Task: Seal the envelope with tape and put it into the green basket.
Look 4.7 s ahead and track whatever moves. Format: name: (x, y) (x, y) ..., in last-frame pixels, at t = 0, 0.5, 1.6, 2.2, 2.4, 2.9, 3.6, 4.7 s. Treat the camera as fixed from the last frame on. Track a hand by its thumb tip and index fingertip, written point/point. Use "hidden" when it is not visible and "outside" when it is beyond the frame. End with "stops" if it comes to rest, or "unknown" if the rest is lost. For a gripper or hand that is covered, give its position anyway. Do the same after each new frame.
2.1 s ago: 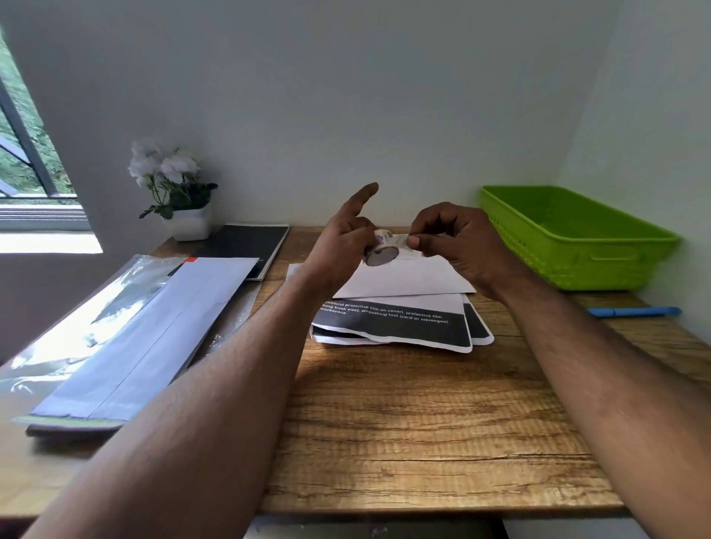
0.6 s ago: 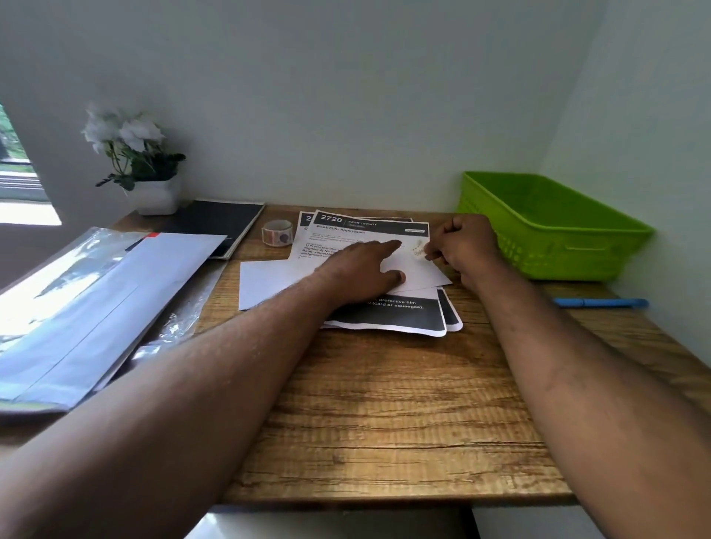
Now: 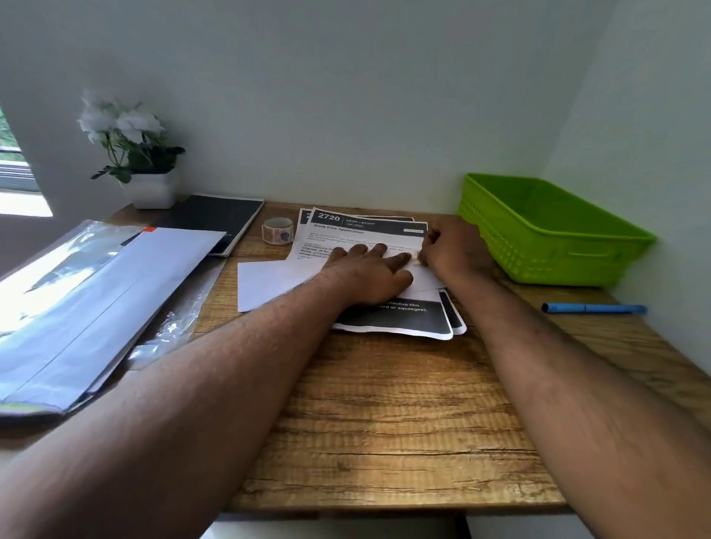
left hand: (406, 268)/(407, 246) (408, 268)/(407, 248) (401, 275)/(398, 249) (404, 275)/(411, 241) (405, 275)/(415, 254) stops
right hand: (425, 248)/(423, 245) (429, 257)/(426, 248) (415, 261)/(415, 260) (419, 252)/(416, 252) (419, 251)/(416, 253) (416, 254)/(414, 253) (416, 253)/(416, 253) (402, 253)/(425, 245)

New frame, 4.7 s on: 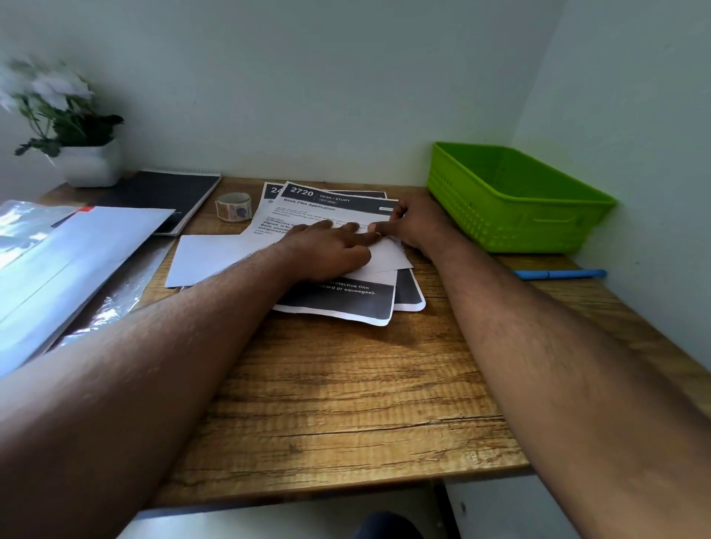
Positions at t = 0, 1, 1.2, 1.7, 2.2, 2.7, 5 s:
white envelope: (272, 251) (272, 252) (272, 251) (273, 248) (268, 249) (292, 241) (515, 164)
left hand: (365, 249)/(379, 226) (366, 242)/(376, 225) (368, 248)/(374, 231) (369, 250)/(356, 184) (357, 252)/(367, 151) (343, 201)/(334, 187) (513, 155)/(492, 168)
right hand: (369, 226)/(391, 217) (378, 220)/(395, 211) (370, 237)/(386, 215) (367, 236)/(377, 208) (369, 232)/(376, 230) (386, 190)/(392, 192) (537, 184)/(535, 184)

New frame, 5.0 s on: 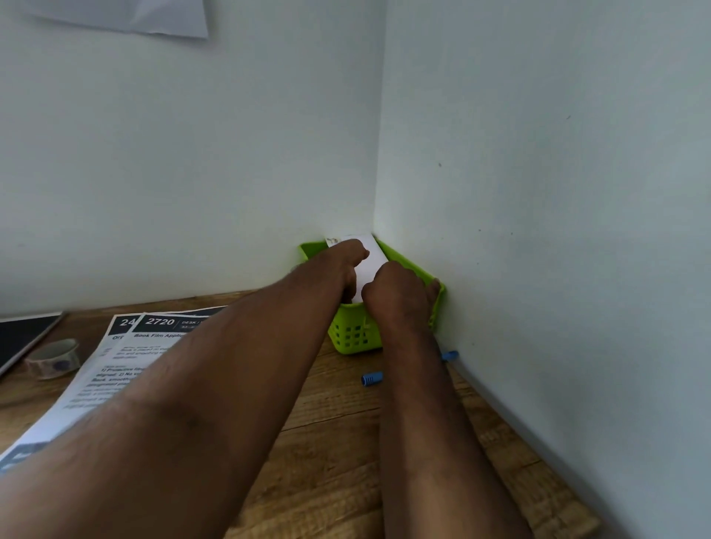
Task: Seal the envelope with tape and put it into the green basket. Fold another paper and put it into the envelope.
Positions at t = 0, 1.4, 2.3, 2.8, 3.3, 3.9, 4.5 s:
white envelope: (364, 261) (339, 277) stops
printed sheet numbered 2720: (117, 372) (201, 435) (160, 434) (169, 449) (180, 438) (193, 435) (175, 425)
left hand: (358, 255)/(349, 265) (151, 379)/(149, 345) (115, 370)/(131, 366) (142, 380)/(149, 378) (134, 396)/(142, 388) (146, 380)/(153, 369) (147, 349)/(157, 331)
right hand: (375, 283)/(379, 280) (223, 364)/(228, 350) (227, 361)/(211, 352) (168, 384)/(175, 362) (219, 367)/(214, 351) (226, 362)/(224, 344) (207, 356)/(202, 333)

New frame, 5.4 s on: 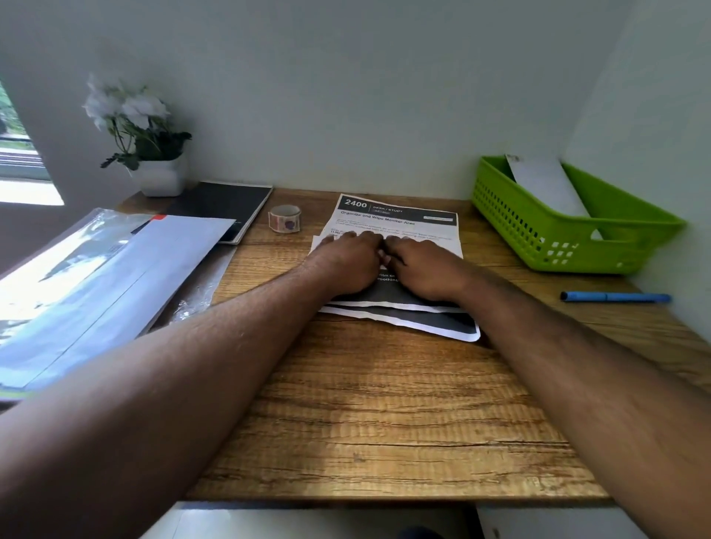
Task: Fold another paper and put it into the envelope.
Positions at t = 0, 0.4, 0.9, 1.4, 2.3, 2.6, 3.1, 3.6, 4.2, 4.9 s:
printed sheet numbered 2720: (389, 276) (396, 267) (395, 270) (386, 281) (386, 257) (381, 263) (384, 257) (372, 258) (378, 253) (385, 256)
left hand: (375, 250)/(378, 245) (371, 253)/(371, 231) (359, 260)/(352, 223) (353, 271)/(362, 220) (375, 249)/(372, 242) (377, 255)/(373, 231) (342, 256)/(339, 231) (341, 261)/(347, 221) (356, 248)/(358, 254) (381, 253)/(379, 241)
right hand: (379, 254)/(383, 256) (410, 254)/(416, 234) (424, 266)/(420, 233) (420, 280)/(404, 226) (403, 258)/(398, 251) (385, 263)/(380, 238) (435, 270)/(425, 242) (408, 269)/(402, 228) (405, 268)/(395, 249) (389, 251)/(387, 238)

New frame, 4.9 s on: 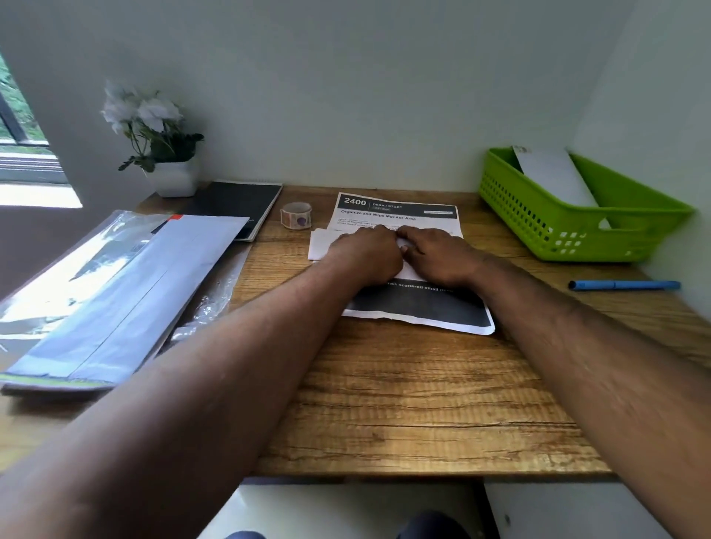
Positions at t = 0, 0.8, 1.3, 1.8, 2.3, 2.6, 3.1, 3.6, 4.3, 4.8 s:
printed sheet numbered 2720: (398, 249) (393, 245) (353, 245) (347, 238) (347, 238) (347, 238) (347, 238) (347, 238) (371, 241) (388, 238)
white envelope: (141, 292) (141, 292) (124, 289) (210, 207) (271, 170) (274, 169) (318, 187) (317, 179) (256, 164) (238, 169)
left hand: (392, 247)/(388, 235) (358, 242)/(341, 234) (258, 242)/(214, 203) (259, 79)/(218, 53) (234, 108)/(304, 165) (271, 112)/(292, 165) (313, 129)/(289, 169) (228, 107)/(210, 164) (251, 110)/(286, 143) (186, 137)/(263, 153)
right hand: (399, 245)/(397, 232) (424, 251)/(436, 227) (374, 253)/(366, 222) (367, 241)/(358, 201) (373, 215)/(355, 185) (378, 216)/(356, 184) (405, 208)/(392, 174) (409, 206)/(394, 176) (409, 220)/(407, 228) (413, 243)/(425, 217)

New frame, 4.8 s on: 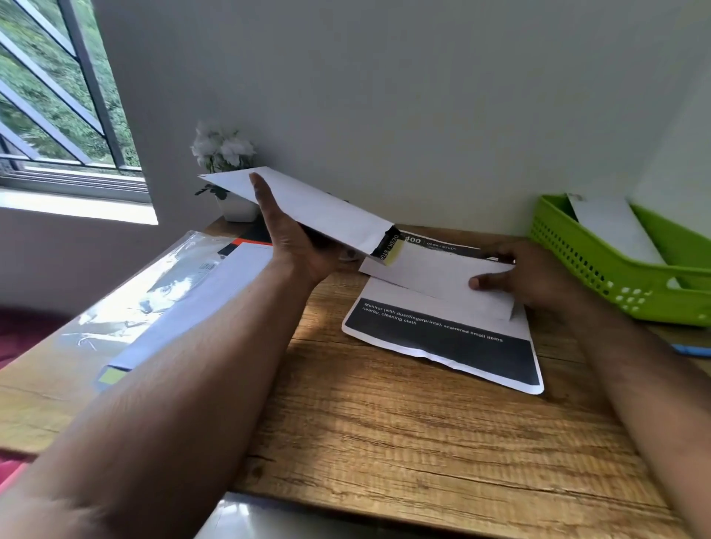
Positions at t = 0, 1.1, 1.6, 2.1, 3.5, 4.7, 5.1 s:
printed sheet numbered 2720: (442, 280) (439, 247) (429, 267) (413, 273) hidden hidden hidden
white envelope: (309, 207) (263, 206) (314, 212) (347, 222) (431, 259) (458, 299) (459, 293)
left hand: (264, 175)/(327, 191) (234, 175)/(270, 187) (292, 178)/(334, 192) (294, 185)/(364, 195) (419, 303)/(427, 290) (415, 280)/(428, 266) (435, 295)/(433, 268)
right hand: (461, 285)/(473, 259) (474, 255)/(462, 239) (439, 258)/(433, 242) (420, 282)/(423, 212) (441, 310)/(430, 299) (448, 282)/(433, 277) (449, 273)/(445, 271)

